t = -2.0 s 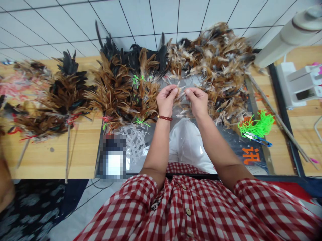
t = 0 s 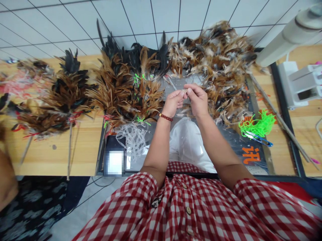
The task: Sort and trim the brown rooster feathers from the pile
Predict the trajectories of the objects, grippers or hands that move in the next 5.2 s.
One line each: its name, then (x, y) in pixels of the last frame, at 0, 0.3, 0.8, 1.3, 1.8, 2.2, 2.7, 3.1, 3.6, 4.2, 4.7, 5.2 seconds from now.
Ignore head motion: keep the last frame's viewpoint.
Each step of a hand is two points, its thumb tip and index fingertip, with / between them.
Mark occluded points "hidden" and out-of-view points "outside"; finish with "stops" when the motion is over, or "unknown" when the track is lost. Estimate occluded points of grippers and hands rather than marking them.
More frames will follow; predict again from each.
small bunch of brown feathers: (184, 94) (188, 97) (181, 90) (182, 93) (155, 89) (155, 88) (156, 90) (162, 88) (176, 91) (172, 89) stops
pink string scrap: (167, 77) (167, 77) (167, 77) (167, 77) (167, 77) (167, 77) (167, 77) (169, 76) (180, 88) (187, 87) (188, 88) hidden
left hand: (188, 86)/(183, 98) (191, 87)/(187, 99) (181, 85)/(184, 87) (184, 85)/(182, 94) (153, 83)/(161, 90) (157, 85)/(161, 90) (157, 88)/(159, 91) (163, 83)/(166, 88) (177, 82)/(178, 87) (173, 80)/(174, 84) (172, 80)/(173, 83) (168, 80)/(171, 83)

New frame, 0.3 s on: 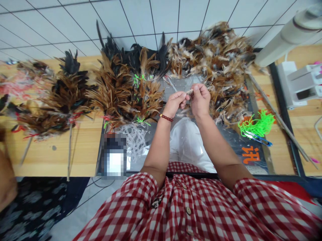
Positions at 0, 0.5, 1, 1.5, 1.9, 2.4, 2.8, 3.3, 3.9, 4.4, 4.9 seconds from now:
small bunch of brown feathers: (187, 98) (181, 91) (181, 93) (155, 90) (155, 88) (156, 90) (162, 89) (175, 91) (172, 89) stops
pink string scrap: (167, 77) (167, 77) (167, 77) (167, 77) (167, 77) (167, 77) (169, 76) (180, 88) (186, 88) (187, 89) hidden
left hand: (190, 88)/(186, 99) (181, 86)/(183, 87) (184, 85)/(182, 94) (152, 84)/(161, 91) (156, 86)/(161, 91) (156, 88)/(159, 91) (163, 84)/(165, 89) (177, 82)/(177, 87) (172, 81)/(173, 85) (171, 81)/(173, 84) (168, 80)/(170, 83)

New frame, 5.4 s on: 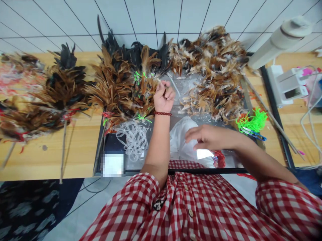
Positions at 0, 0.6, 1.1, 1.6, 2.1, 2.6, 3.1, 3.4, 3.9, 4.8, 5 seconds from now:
small bunch of brown feathers: (160, 86) (160, 87) (177, 86) (182, 87) (183, 88) (175, 89) stops
small dark feather: hidden hidden hidden hidden hidden hidden hidden hidden hidden (187, 79) (179, 86)
left hand: (160, 79)/(166, 81) (159, 81)/(163, 85) (180, 81)/(178, 84) (184, 81)/(182, 88) (188, 83)/(185, 89) (175, 80)/(175, 85) (175, 80)/(176, 82) (173, 79)/(174, 84) (173, 78)/(175, 84) (172, 79)/(174, 84) (175, 81)/(175, 83)
right hand: (191, 146)/(187, 146) (174, 94)/(173, 95) (178, 77)/(181, 84) (181, 76)/(179, 80) (179, 82)/(183, 86) (181, 77)/(182, 77) (172, 82)/(178, 88) (175, 86)/(181, 88) (198, 69)/(194, 71) (183, 74)/(187, 79) (179, 81)/(182, 87)

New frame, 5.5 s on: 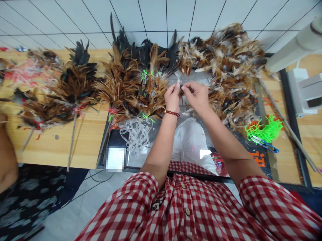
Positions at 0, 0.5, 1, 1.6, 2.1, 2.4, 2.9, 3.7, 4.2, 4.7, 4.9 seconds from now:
small bunch of brown feathers: (180, 88) (181, 88) (182, 87) (180, 88) (185, 88) (186, 88) (188, 89) (176, 90) (179, 91) (185, 90) (184, 91)
left hand: (179, 80)/(180, 82) (178, 79)/(181, 82) (181, 77)/(182, 86) (180, 78)/(181, 85) (186, 79)/(185, 86) (183, 78)/(185, 83) (187, 80)/(187, 86) (175, 78)/(176, 82) (177, 81)/(179, 84) (188, 83)/(186, 85) (186, 82)/(184, 85)
right hand: (182, 86)/(182, 91) (182, 88)/(181, 92) (180, 85)/(181, 85) (183, 88)/(186, 90) (187, 83)/(188, 86) (185, 83)/(186, 83) (185, 83)/(186, 84) (190, 95)/(188, 95) (188, 89)/(188, 93) (187, 87)/(187, 91) (187, 90)/(181, 90)

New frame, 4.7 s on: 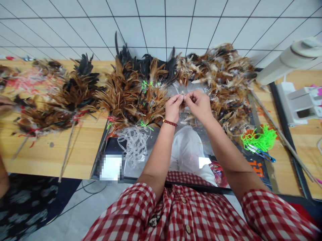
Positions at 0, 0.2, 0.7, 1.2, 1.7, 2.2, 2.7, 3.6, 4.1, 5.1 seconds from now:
small bunch of brown feathers: (183, 100) (182, 101) (188, 102) (191, 101) (176, 99) (180, 98) (180, 97) (183, 98) (180, 101) (171, 94)
left hand: (186, 94)/(184, 95) (184, 93)/(182, 95) (192, 94)/(188, 101) (196, 97)/(192, 103) (176, 87)/(177, 95) (182, 91)/(181, 95) (181, 91)/(180, 95) (183, 92)/(183, 94) (176, 90)/(179, 91) (170, 89)/(175, 92)
right hand: (185, 97)/(185, 101) (185, 100)/(180, 100) (183, 98)/(184, 95) (188, 93)/(192, 98) (195, 102)/(190, 103) (183, 96)/(189, 101) (180, 97)/(185, 104) (182, 95)/(186, 104) (182, 106)/(184, 107) (183, 100)/(184, 102)

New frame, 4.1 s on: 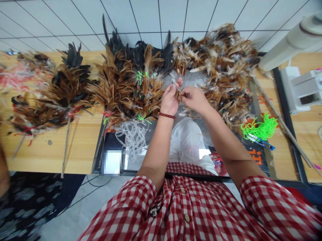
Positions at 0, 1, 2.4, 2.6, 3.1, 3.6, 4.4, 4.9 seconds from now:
small bunch of brown feathers: (178, 92) (168, 84) (189, 91) (189, 91) (176, 86) (181, 89) (170, 86) (179, 87)
left hand: (173, 80)/(177, 81) (167, 79)/(172, 82) (196, 86)/(191, 93) (194, 85)/(190, 94) (177, 77)/(179, 86) (183, 81)/(183, 85) (171, 77)/(174, 85) (179, 80)/(178, 84)
right hand: (180, 98)/(182, 98) (181, 91)/(182, 94) (189, 83)/(189, 89) (186, 83)/(187, 88) (187, 91)/(187, 95) (182, 82)/(189, 84) (186, 90)/(184, 93) (182, 81)/(183, 76)

